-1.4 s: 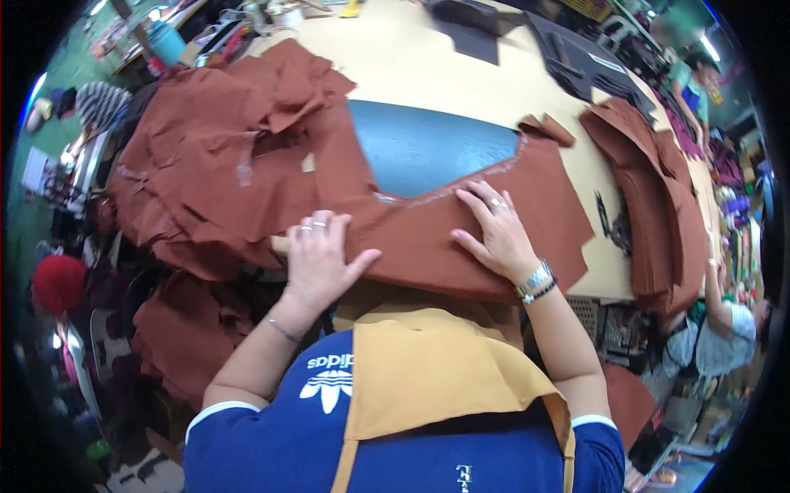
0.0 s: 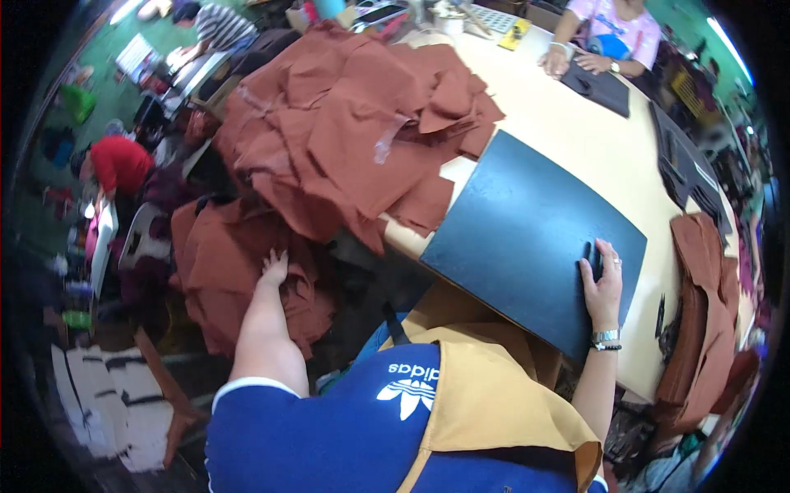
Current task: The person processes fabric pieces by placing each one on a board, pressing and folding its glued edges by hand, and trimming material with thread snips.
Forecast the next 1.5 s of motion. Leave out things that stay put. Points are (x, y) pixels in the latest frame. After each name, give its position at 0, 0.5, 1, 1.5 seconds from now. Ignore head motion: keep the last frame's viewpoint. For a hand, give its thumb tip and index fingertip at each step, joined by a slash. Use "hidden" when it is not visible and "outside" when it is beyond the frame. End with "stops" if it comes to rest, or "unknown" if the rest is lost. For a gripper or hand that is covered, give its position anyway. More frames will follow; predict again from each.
rust-brown fabric piece: (355, 121) (355, 121) (474, 101) (572, 186)
left hand: (284, 258)/(276, 248) (358, 99)/(350, 88) (580, 167)/(576, 164) (550, 214)/(547, 184)
right hand: (588, 262)/(600, 241) (585, 262)/(596, 247) (581, 265)/(612, 236) (614, 272)/(622, 255)

